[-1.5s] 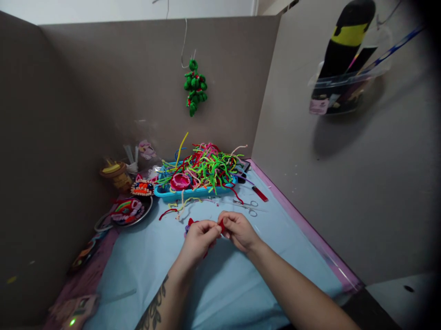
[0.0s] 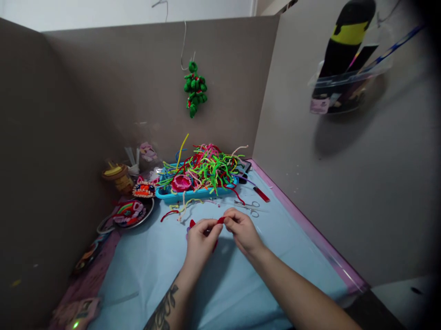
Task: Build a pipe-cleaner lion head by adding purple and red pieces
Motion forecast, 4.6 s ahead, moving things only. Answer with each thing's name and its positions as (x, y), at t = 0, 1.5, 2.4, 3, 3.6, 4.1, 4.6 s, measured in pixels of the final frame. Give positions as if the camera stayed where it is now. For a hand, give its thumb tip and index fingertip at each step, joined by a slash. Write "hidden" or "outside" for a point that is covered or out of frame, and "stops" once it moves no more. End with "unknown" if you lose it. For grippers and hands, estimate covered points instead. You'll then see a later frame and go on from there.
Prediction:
right hand: (224, 218)/(225, 223) (223, 217)/(225, 223) (224, 220)/(221, 224) (225, 216)/(225, 222) (222, 219)/(219, 214) (221, 223)/(218, 224) (225, 215)/(225, 219)

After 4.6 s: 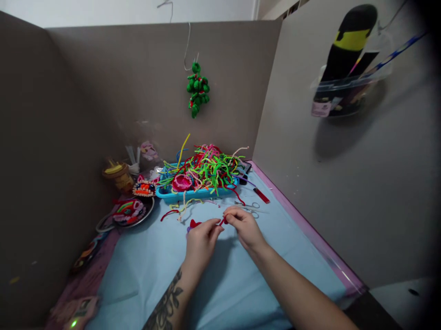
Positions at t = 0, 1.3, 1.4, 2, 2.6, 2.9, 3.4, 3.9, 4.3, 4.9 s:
left hand: (220, 228)/(221, 222) (224, 229)/(225, 234) (223, 228)/(225, 231) (222, 228)/(224, 227) (219, 225)/(222, 227) (217, 228)/(219, 226) (218, 224)/(221, 220) (217, 223)/(219, 227) (220, 223)/(221, 227) (221, 226)/(222, 225)
right hand: (226, 215)/(225, 219) (223, 220)/(225, 226) (224, 219)/(226, 226) (225, 215)/(227, 222) (225, 217)/(223, 213) (222, 225)/(217, 221) (225, 218)/(223, 221) stops

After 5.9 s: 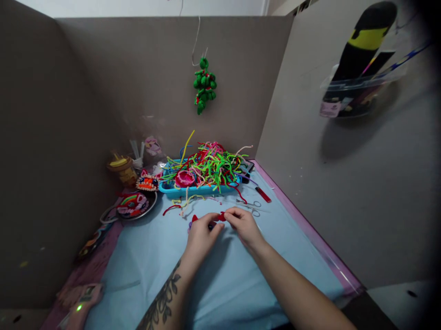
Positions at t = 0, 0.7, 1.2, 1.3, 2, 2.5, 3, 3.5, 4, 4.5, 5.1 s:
left hand: (222, 223)/(222, 216) (221, 220)/(224, 217) (219, 220)/(220, 213) (219, 220)/(219, 214) (220, 219)/(218, 213) (221, 223)/(219, 216) (219, 221)/(222, 219) (219, 219)/(219, 217) (215, 215)/(213, 218) (218, 218)/(216, 221) (218, 218)/(216, 222)

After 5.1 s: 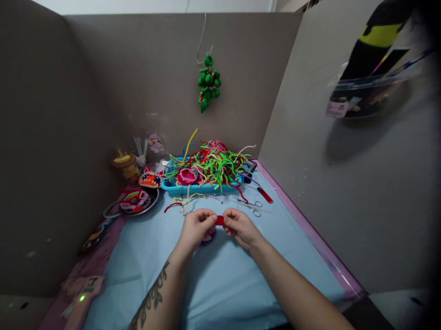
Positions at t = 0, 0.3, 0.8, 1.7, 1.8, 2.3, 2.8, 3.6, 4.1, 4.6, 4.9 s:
small red pipe-cleaner piece: (220, 220) (219, 220) (220, 215) (218, 213) (218, 212) (167, 192) outside outside outside outside (122, 233)
pink hot glue gun: (84, 289) (84, 289) (84, 289) (84, 289) (84, 289) (84, 289) (84, 289) (92, 262) (103, 246) (114, 230) (204, 203)
left hand: (218, 216)/(216, 220) (218, 218)/(217, 221) (223, 218)/(221, 219) (220, 213)/(218, 214) (219, 213)/(217, 214) (168, 198)/(167, 195) (16, 298)/(3, 313) outside outside outside (122, 237)/(120, 234)

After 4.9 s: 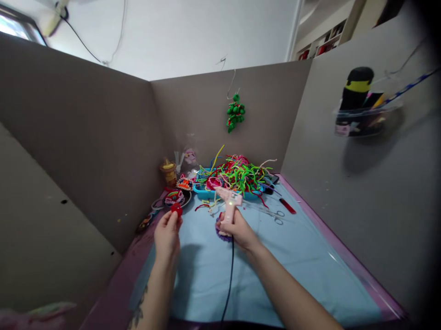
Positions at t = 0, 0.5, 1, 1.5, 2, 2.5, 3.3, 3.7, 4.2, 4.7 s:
small red pipe-cleaner piece: (176, 210) (210, 203) (215, 209) (216, 208) (215, 208) (215, 209) (221, 212) stops
pink hot glue gun: (230, 201) (241, 213) (238, 223) (238, 222) (238, 222) (238, 223) (245, 218) stops
left hand: (178, 211)/(174, 212) (211, 204)/(209, 204) (216, 209)/(214, 209) (216, 210)/(214, 209) (215, 210)/(214, 209) (215, 211)/(214, 210) (221, 213)/(220, 213) stops
right hand: (218, 222)/(224, 212) (233, 217)/(229, 214) (229, 222)/(225, 210) (228, 221)/(225, 209) (228, 220)/(224, 208) (231, 222)/(226, 214) (235, 219)/(227, 212) stops

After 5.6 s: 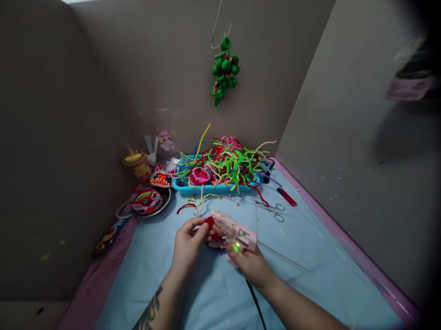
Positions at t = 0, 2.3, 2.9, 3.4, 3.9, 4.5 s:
small red pipe-cleaner piece: (209, 223) (208, 222) (191, 215) (201, 218) (200, 218) (206, 222)
pink hot glue gun: (235, 233) (239, 230) (243, 228) (236, 228) (233, 232) (238, 228)
left hand: (210, 224)/(207, 222) (211, 229)/(206, 225) (192, 220)/(190, 213) (202, 225)/(198, 220) (201, 225)/(197, 219) (205, 228)/(202, 223)
right hand: (225, 244)/(214, 226) (230, 242)/(217, 227) (236, 238)/(223, 231) (229, 240)/(218, 231) (227, 245)/(217, 237) (232, 239)/(227, 250)

